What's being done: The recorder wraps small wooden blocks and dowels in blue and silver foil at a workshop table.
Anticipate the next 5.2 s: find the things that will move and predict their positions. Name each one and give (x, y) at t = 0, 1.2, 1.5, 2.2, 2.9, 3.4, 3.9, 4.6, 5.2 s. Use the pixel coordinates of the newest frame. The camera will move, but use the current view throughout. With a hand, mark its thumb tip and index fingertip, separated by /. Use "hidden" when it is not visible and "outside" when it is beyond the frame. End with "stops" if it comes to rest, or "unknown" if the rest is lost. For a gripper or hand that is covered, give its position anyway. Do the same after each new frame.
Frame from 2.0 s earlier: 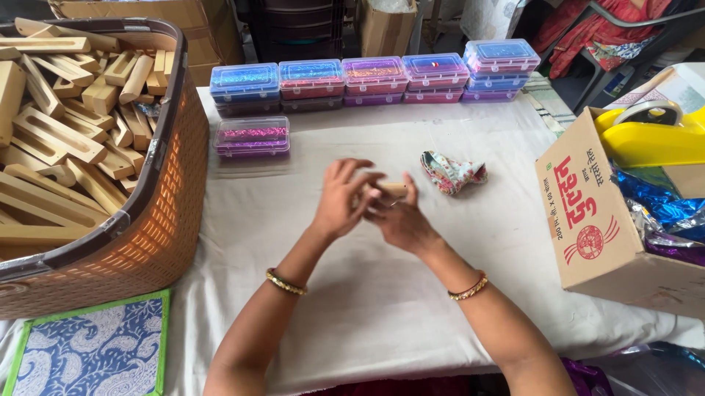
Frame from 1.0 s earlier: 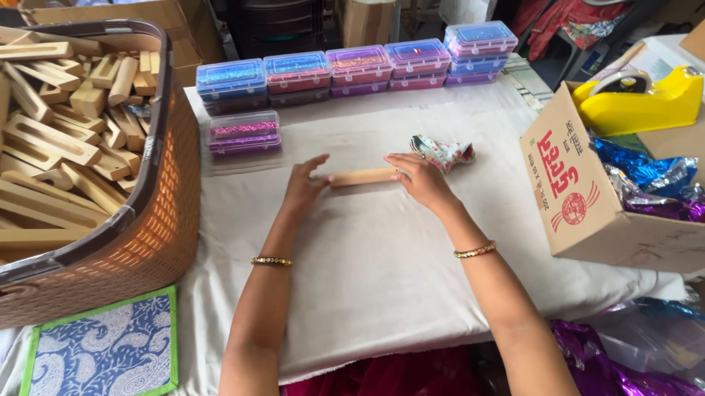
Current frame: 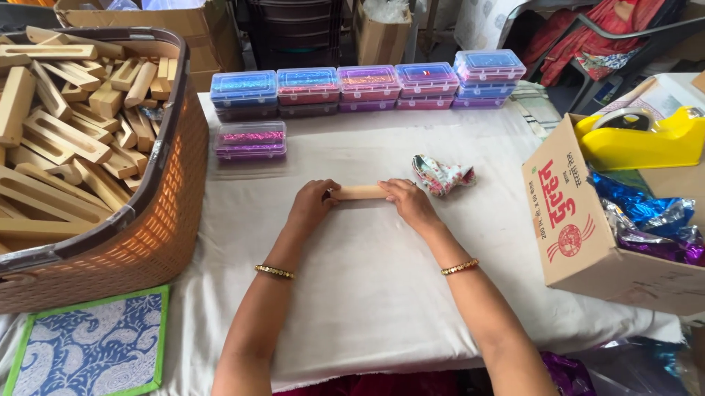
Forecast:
light wooden block: (361, 192) (374, 184) (371, 185) (369, 181) (370, 181) (369, 180) (367, 181) (380, 180) (365, 182)
floral cloth rag: (442, 175) (440, 173) (426, 167) (422, 174) (446, 178) (446, 178) (428, 174) (349, 181) (401, 177)
left hand: (337, 201)/(337, 188) (345, 189)/(347, 178) (343, 190)/(344, 178) (344, 190)/(341, 178) (344, 193)/(341, 179) (345, 193)/(343, 175) (345, 197)/(343, 171) (343, 190)/(338, 177) (346, 193)/(339, 180)
right hand: (388, 196)/(379, 182) (427, 191)/(422, 174) (432, 182)/(420, 171) (427, 180)/(420, 174) (398, 181)/(390, 169) (403, 182)/(393, 164) (434, 173)/(428, 153) (363, 184)/(348, 169) (399, 193)/(410, 170)

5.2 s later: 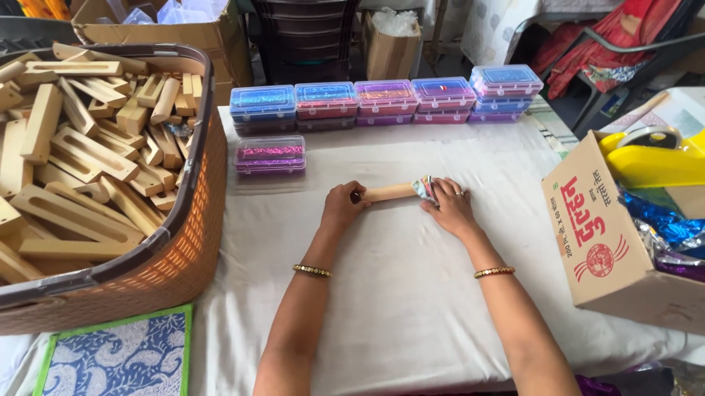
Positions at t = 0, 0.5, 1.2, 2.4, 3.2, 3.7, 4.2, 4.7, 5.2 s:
floral cloth rag: (425, 188) (443, 175) (447, 189) stops
left hand: (370, 204)/(363, 191) (368, 203)/(361, 190) (369, 202)/(362, 189) (369, 202)/(364, 187) (369, 201)/(365, 181) (370, 198)/(366, 180) (370, 195)/(365, 174) (390, 183)/(382, 159) (513, 213)/(515, 181)
right hand: (422, 203)/(432, 180) (423, 192)/(413, 177) (414, 195)/(403, 179) (417, 194)/(410, 179) (614, 276)/(617, 250) unknown

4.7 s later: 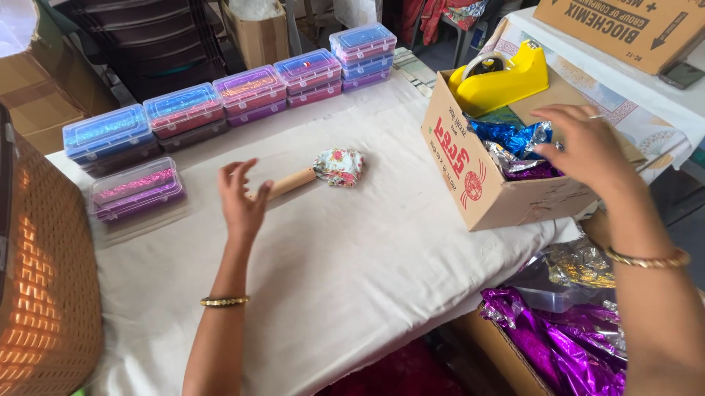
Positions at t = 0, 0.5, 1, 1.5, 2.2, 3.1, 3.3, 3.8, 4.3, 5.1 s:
blue and silver foil sheet: (512, 136) (516, 132) (521, 128) (487, 97) (319, 174) (315, 264) (297, 258) (301, 275) (296, 272) (298, 270)
left hand: (274, 182)/(257, 160) (387, 178)/(380, 148) (512, 183)/(513, 152) (480, 133)/(456, 106) (308, 209)/(304, 201) (315, 320)/(323, 300) (311, 311)/(319, 287) (268, 333)/(271, 273) (279, 297)/(279, 286) (259, 295)/(268, 285)
right hand: (539, 146)/(535, 116) (535, 124)/(535, 113) (547, 119)/(541, 109) (493, 108)/(497, 102) (341, 172)/(341, 166) (324, 222)/(336, 215) (325, 265)/(322, 251) (348, 301)/(298, 262) (325, 305)/(284, 287) (324, 306)/(295, 286)

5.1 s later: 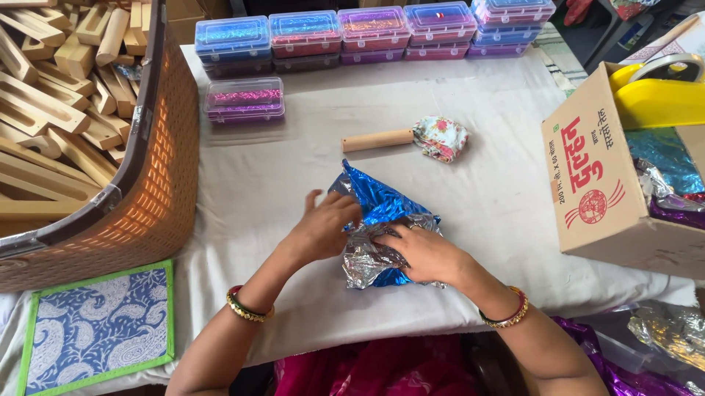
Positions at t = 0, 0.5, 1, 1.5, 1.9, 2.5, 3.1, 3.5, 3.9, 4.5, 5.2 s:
blue and silver foil sheet: (383, 225) (383, 227) (386, 236) (396, 234) (393, 233) (392, 227) (395, 229) (386, 237) (388, 239) (392, 237) (394, 227)
left hand: (341, 235)/(352, 229) (362, 231)/(372, 227) (358, 273)/(386, 218) (361, 279)/(386, 217) (372, 263)/(392, 218) (398, 269)/(427, 204) (399, 274)/(429, 207) (396, 249)/(398, 198) (354, 185)/(359, 159) (328, 166)/(331, 155) (359, 217)/(343, 188)
right hand: (397, 267)/(375, 240) (399, 263)/(379, 228) (428, 246)/(413, 213) (467, 250)/(443, 204) (447, 233)/(429, 225) (448, 236)/(427, 231) (465, 240)/(459, 240) (411, 250)/(401, 219) (394, 232)/(379, 209) (367, 236)/(363, 192) (369, 241)/(358, 193)

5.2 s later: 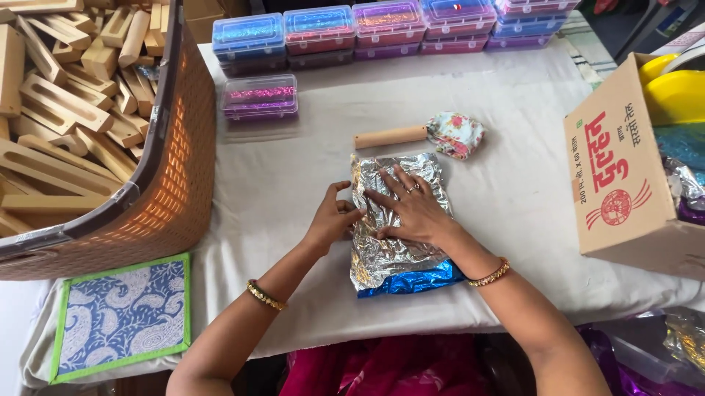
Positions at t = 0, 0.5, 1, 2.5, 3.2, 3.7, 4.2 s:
blue and silver foil sheet: (401, 225) (402, 227) (400, 229) (391, 231) (388, 232) (385, 233) (397, 226)
left hand: (365, 215)/(350, 185) (345, 204)/(336, 178) (340, 198)/(334, 175) (348, 199)/(347, 179) (343, 207)/(341, 183) (334, 198)/(332, 177) (341, 209)/(354, 190)
right hand: (375, 239)/(365, 191) (375, 241)/(364, 190) (373, 240)/(367, 193) (365, 243)/(359, 205) (366, 250)/(355, 199) (366, 249)/(355, 196) (392, 242)/(388, 217)

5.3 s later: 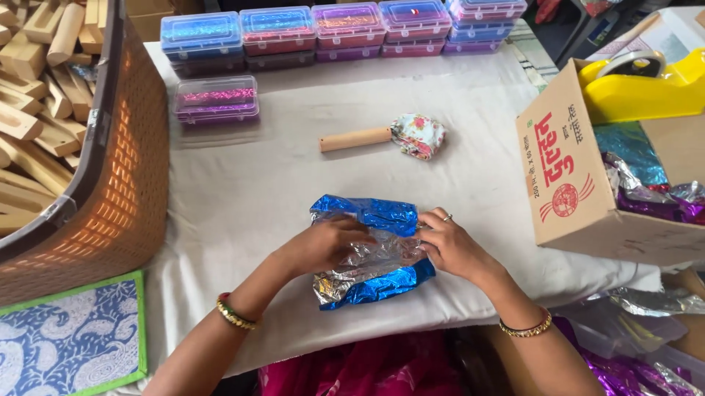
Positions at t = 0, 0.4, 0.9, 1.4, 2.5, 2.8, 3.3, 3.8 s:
blue and silver foil sheet: (371, 251) (367, 243) (356, 231) (359, 229) (358, 228) (363, 230) (381, 213) (379, 213)
left hand: (351, 258)/(373, 243) (363, 288)/(395, 223) (352, 275)/(379, 223) (369, 249)/(375, 223) (370, 259)/(379, 213) (345, 262)/(372, 235) (347, 249)/(354, 217) (342, 212)/(335, 202)
right hand: (424, 247)/(414, 238) (422, 274)/(409, 256) (381, 239)/(379, 229) (394, 237)/(393, 232) (405, 276)/(391, 270) (373, 251)/(372, 243) (373, 211)/(378, 205) (379, 191)/(387, 185)

